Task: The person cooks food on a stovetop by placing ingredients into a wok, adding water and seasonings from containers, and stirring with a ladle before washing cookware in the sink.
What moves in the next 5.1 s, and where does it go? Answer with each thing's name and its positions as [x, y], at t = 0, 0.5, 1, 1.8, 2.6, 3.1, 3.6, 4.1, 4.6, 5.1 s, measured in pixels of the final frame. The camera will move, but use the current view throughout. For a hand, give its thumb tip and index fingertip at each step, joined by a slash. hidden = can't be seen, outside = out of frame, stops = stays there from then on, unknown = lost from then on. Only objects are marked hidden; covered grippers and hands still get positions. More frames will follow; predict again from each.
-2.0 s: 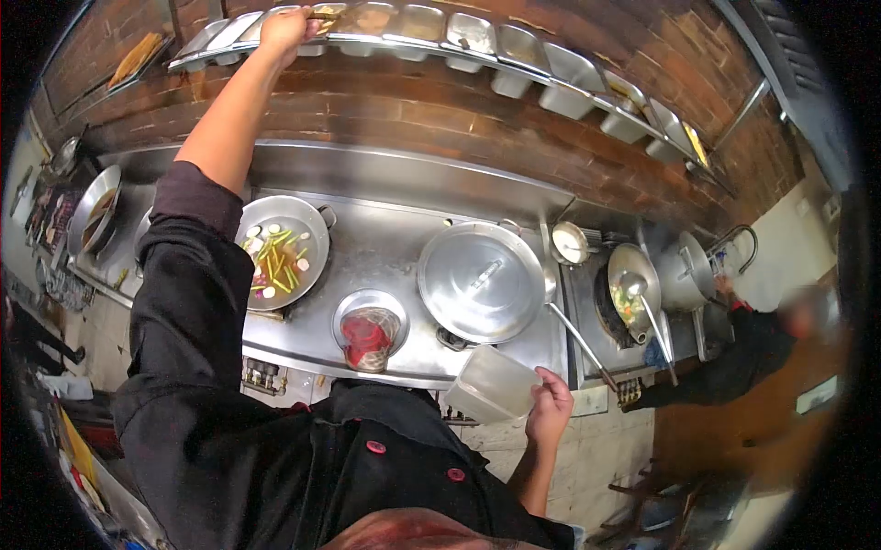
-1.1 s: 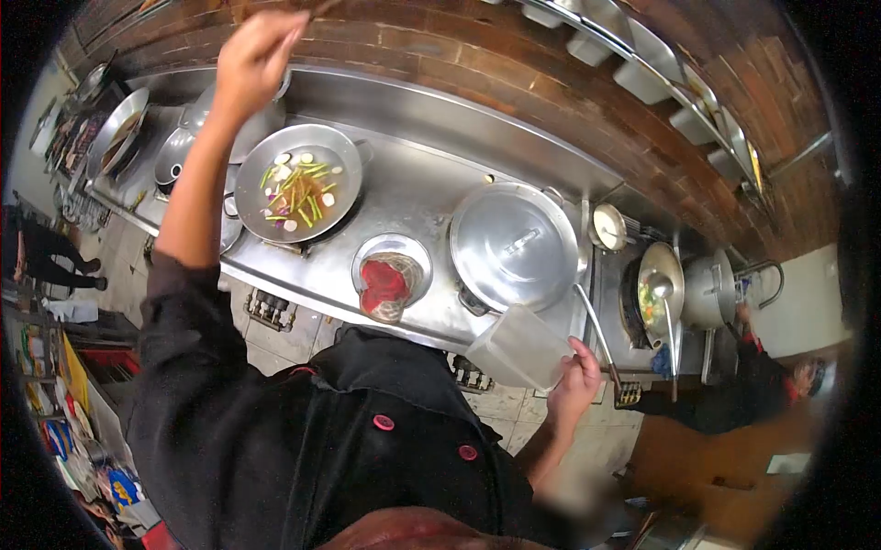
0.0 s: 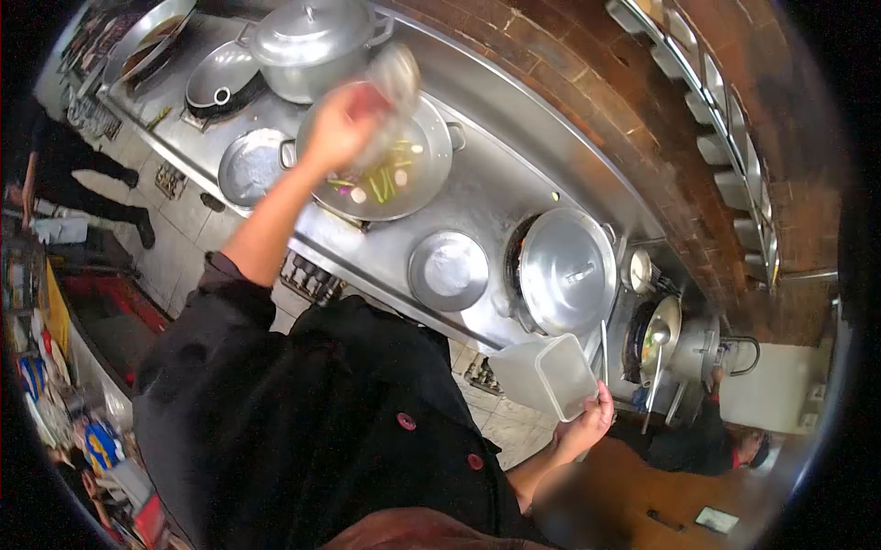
translucent plastic container: [546, 375] [494, 413] [507, 407] [452, 541] [637, 517] [769, 427] [778, 314] [760, 289] stops
red and grey round pot holder: [381, 99] [315, 14] [386, 98] [447, 124] [516, 394] [565, 353] [580, 365] stops
aluminium pot lid: [311, 27] [321, 34] [383, 129] [379, 146] stops
left hand: [380, 112]/[377, 95] [324, 2]/[314, 4] [380, 95]/[381, 83] [447, 142]/[443, 122] [533, 418]/[537, 406] [581, 376]/[587, 360] [613, 396]/[613, 384] [735, 411]/[748, 402] [814, 336]/[821, 324] [790, 371]/[795, 355]
right hand: [590, 397]/[600, 380] [532, 435]/[544, 422] [524, 427]/[546, 423] outside [662, 535]/[669, 531] [792, 427]/[796, 425] [801, 292]/[801, 287] [793, 298]/[794, 292] [797, 377]/[803, 369] [777, 460]/[786, 450]

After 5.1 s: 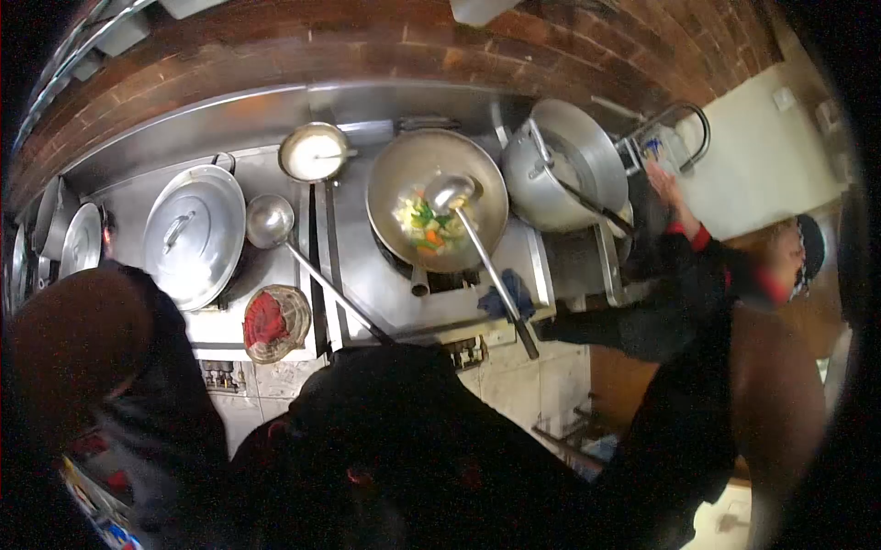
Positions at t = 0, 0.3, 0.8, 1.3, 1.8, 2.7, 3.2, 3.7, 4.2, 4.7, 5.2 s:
small metal bowl of white slurry: [314, 153] [312, 153] [318, 186] [317, 285] [308, 341] [251, 408] [246, 379] [291, 324] [418, 213] [463, 201] [481, 206]
small metal spoon: [335, 155] [335, 155] [335, 155] [335, 155] [295, 246] [256, 394] [234, 371] [284, 292] [383, 208] [419, 182] [438, 177]

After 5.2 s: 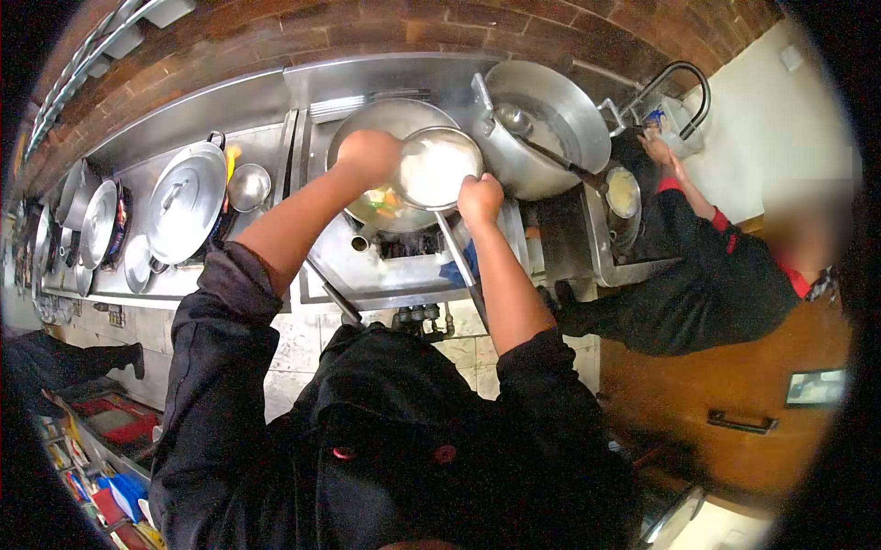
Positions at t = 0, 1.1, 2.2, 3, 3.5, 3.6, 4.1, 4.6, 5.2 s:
small metal bowl of white slurry: [438, 168] [431, 160] [287, 133] hidden hidden hidden [291, 132] stops
small metal spoon: [410, 147] [409, 140] [271, 141] stops
long steel ladle: [456, 253] [456, 253] [456, 253] [468, 201] [481, 225] [475, 213] [477, 179] [510, 187] [469, 209]
left hand: [385, 154]/[382, 154] [365, 145]/[367, 144] [236, 340]/[237, 336] [408, 332]/[399, 341] [410, 335]/[400, 333] [412, 337]/[405, 338] [414, 332]/[406, 336] [429, 335]/[421, 342] [417, 359]/[407, 372]
right hand: [470, 172]/[472, 179] [465, 161]/[472, 172] [295, 145]/[303, 142] [530, 266]/[530, 247] [552, 270]/[547, 248] [534, 269]/[532, 248] [521, 235]/[518, 215] [613, 225]/[599, 201] [510, 259]/[507, 242]

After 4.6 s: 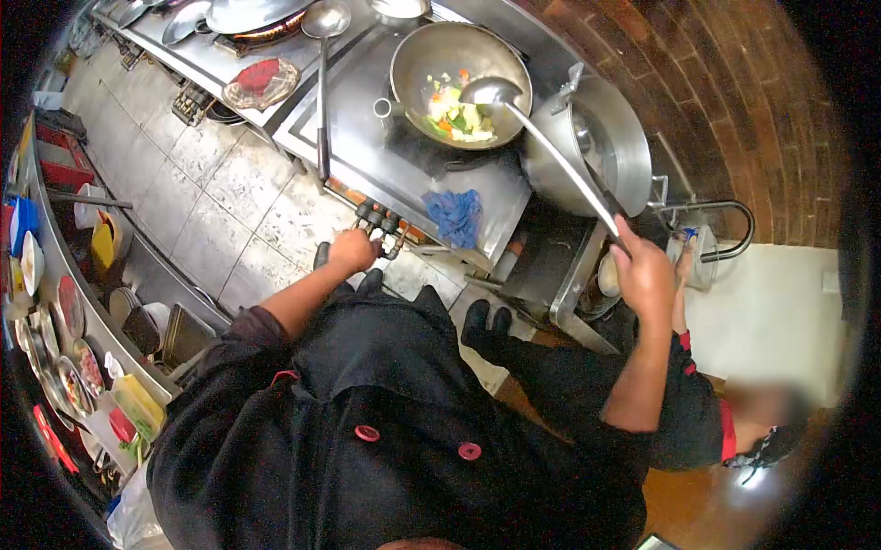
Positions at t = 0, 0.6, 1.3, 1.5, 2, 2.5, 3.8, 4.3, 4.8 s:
long steel ladle: [548, 148] [494, 154] [516, 153] [509, 190] [487, 159] [486, 151] [493, 105] [461, 76] [435, 60]
left hand: [373, 240]/[361, 243] [345, 256]/[327, 264] [232, 267]/[224, 269] [269, 253]/[259, 253] [390, 241]/[378, 246] [384, 246]/[377, 244] [33, 276]/[34, 287] unknown
right hand: [615, 245]/[617, 215] [498, 218]/[504, 205] [540, 254]/[552, 227] [531, 264]/[543, 241] [486, 228]/[495, 218] [520, 227]/[531, 208] [427, 167]/[439, 165] [358, 131]/[374, 140] [326, 102]/[329, 114]

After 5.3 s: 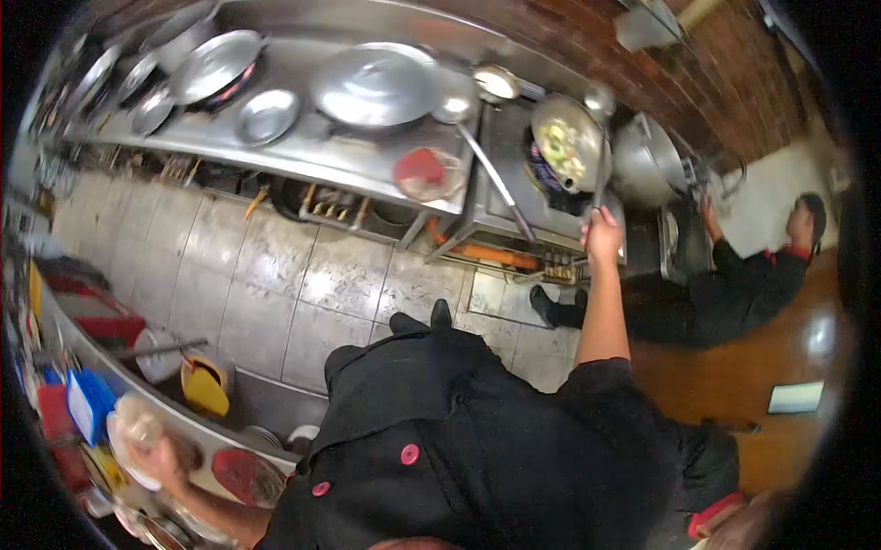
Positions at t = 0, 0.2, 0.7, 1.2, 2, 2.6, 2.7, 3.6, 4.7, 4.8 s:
long steel ladle: [602, 158] [617, 164] [649, 195] [615, 195] [649, 181] [636, 187] [632, 192] [610, 171] [637, 175] [644, 171]
plastic squeeze bottle: [142, 433] [433, 225] [578, 157] [579, 158] [638, 222] [641, 230] [630, 253] [165, 529] [154, 508] [153, 496]
left hand: [151, 424]/[122, 413] [379, 252]/[358, 205] [571, 154]/[562, 151] [569, 163]/[549, 138] [592, 227]/[571, 205] [595, 236]/[570, 217] [589, 255]/[557, 239] [138, 519]/[140, 541] [153, 486]/[151, 500] [151, 483]/[149, 499]
right hand: [594, 208]/[600, 205] [618, 220]/[620, 214] [676, 245]/[677, 236] [632, 238]/[634, 232] [681, 212]/[678, 200] [649, 221]/[646, 211] [646, 223]/[640, 219] [627, 203]/[625, 213] [655, 206]/[652, 207] [672, 216]/[672, 205]

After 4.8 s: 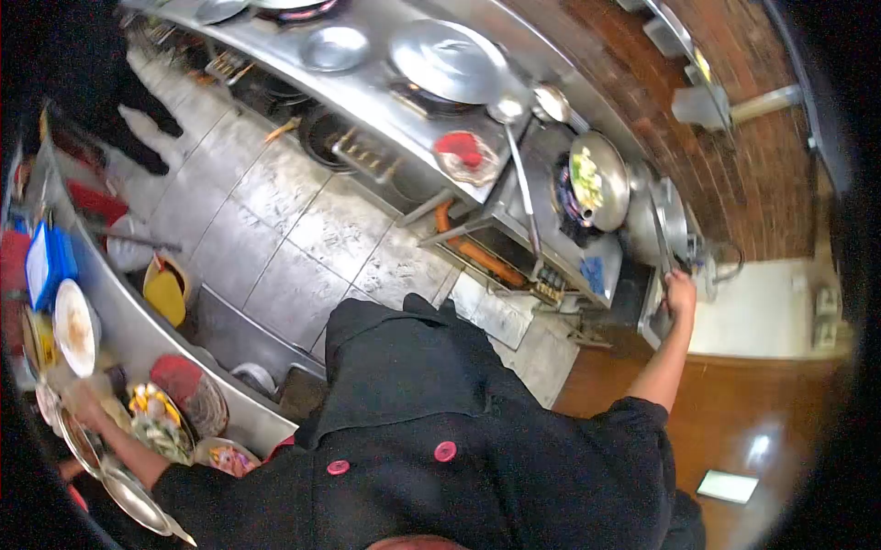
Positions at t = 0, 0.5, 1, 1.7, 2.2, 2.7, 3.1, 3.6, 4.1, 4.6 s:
long steel ladle: [657, 227] [632, 244] [627, 230] [650, 253] [619, 231] [615, 206] [663, 255] [626, 236] [627, 234] [634, 231]
long steel ladle with dark grip: [520, 176] [520, 176] [520, 176] [520, 176] [520, 176] [520, 176] [520, 176] [520, 176] [514, 162] [500, 160]
shallow round metal plate: [335, 48] [335, 48] [335, 48] [335, 48] [335, 50] [348, 49] [500, 124] [570, 241] [538, 203] [538, 203]
left hand: [82, 371]/[74, 388] [81, 363]/[72, 397] [293, 197]/[260, 192] [492, 182]/[482, 164] [336, 93]/[326, 85] [341, 68]/[333, 66] [485, 123]/[479, 120] [572, 259]/[568, 256] [524, 198]/[523, 191] [469, 147]/[458, 141]
right hand: [669, 274]/[672, 265] [650, 280]/[653, 274] [638, 276]/[632, 271] [686, 305]/[686, 294] [621, 281]/[621, 279] [635, 264]/[638, 256] [693, 298]/[693, 288] [639, 287]/[636, 282] [634, 288]/[630, 286] [659, 286]/[661, 275]

